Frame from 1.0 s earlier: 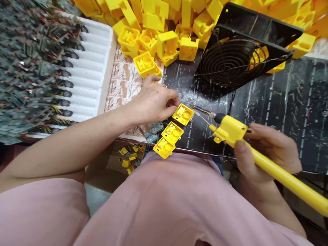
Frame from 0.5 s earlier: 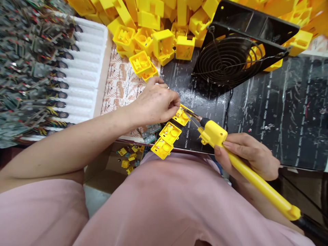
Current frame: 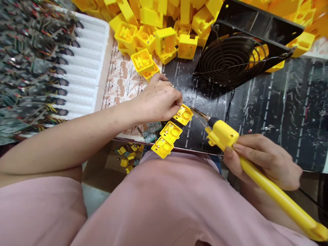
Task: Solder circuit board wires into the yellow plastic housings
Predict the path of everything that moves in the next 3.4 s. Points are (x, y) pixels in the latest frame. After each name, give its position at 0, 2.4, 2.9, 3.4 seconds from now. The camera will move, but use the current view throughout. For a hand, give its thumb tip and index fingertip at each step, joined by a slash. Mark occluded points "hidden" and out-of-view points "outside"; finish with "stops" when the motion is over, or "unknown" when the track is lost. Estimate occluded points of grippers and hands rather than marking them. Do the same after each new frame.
yellow soldering gun: (224, 136) (261, 136) (255, 140) (264, 121)
yellow plastic housing: (142, 61) (142, 61) (125, 56) (181, 124)
yellow plastic housing: (151, 72) (151, 72) (148, 68) (166, 94)
left hand: (177, 104)/(174, 109) (185, 140)/(196, 121) (145, 90)/(146, 70) (175, 110)/(175, 86)
right hand: (224, 145)/(233, 152) (253, 141)/(285, 132) (256, 166)/(291, 140) (230, 145)/(243, 120)

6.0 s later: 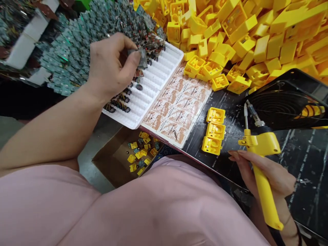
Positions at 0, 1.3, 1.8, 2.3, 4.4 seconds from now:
yellow soldering gun: (262, 145) (267, 157) (311, 181) (256, 174) (241, 175)
small wired circuit board: (142, 59) (171, 123) (175, 126) (190, 134) hidden
left hand: (143, 54)/(139, 57) (168, 121)/(163, 118) (184, 118)/(183, 120) (198, 132)/(196, 133) (200, 137)/(194, 139)
right hand: (231, 154)/(232, 153) (231, 163)/(237, 167) (259, 167)/(282, 152) (254, 183)/(275, 179) (243, 188)/(253, 194)

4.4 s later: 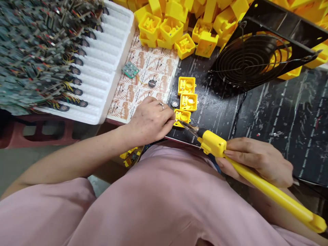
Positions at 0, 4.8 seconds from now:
left hand: (173, 116)/(170, 120) (177, 105)/(173, 110)

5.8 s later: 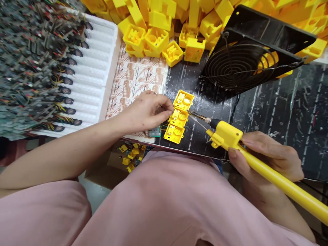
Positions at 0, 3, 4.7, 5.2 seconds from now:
yellow soldering gun: (227, 137) (235, 119) hidden (209, 129)
small wired circuit board: hidden (153, 95) (165, 102) hidden
left hand: (170, 112)/(170, 115) (157, 98)/(154, 95) (169, 108)/(168, 110) (170, 108)/(168, 109)
right hand: (222, 146)/(238, 139) (223, 137)/(243, 118) unknown

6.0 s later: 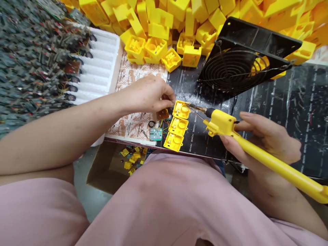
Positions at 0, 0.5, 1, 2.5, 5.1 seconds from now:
yellow soldering gun: (222, 124) (219, 123) (236, 112) (226, 127) hidden
left hand: (170, 103)/(170, 104) (172, 104)/(172, 106) (173, 103)/(173, 106) (173, 103)/(173, 103) (167, 122)/(177, 113)
right hand: (219, 134)/(237, 114) (214, 134)/(234, 115) (214, 145)/(228, 115) (224, 143)/(244, 122) unknown

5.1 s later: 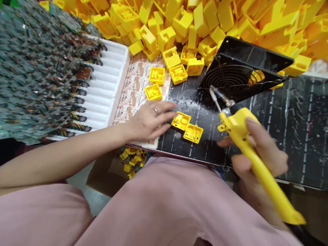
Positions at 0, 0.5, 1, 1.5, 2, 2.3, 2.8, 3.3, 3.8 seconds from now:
yellow soldering gun: hidden (210, 119) (212, 116) (208, 117) (198, 122) (202, 122) (218, 127) (214, 123) (212, 126)
yellow plastic housing: (193, 133) (193, 133) (181, 147) (180, 147) (181, 144) stops
yellow plastic housing: (181, 121) (175, 125) (185, 127) (181, 130) (182, 128) stops
yellow plastic housing: (153, 92) (153, 92) (153, 92) (153, 92) (169, 114) (183, 107) (181, 110) stops
yellow plastic housing: (157, 75) (157, 75) (157, 75) (157, 74) (174, 99) (186, 94) stops
small wired circuit board: hidden hidden hidden hidden hidden hidden hidden (62, 15) (143, 86)
left hand: (169, 127)/(179, 119) (174, 130)/(181, 117) (175, 135)/(173, 121) (167, 94)/(172, 88) (167, 122)/(176, 101) (181, 116)/(188, 97) (117, 54)/(95, 37) (47, 8)/(50, 20) (140, 87)/(141, 98)

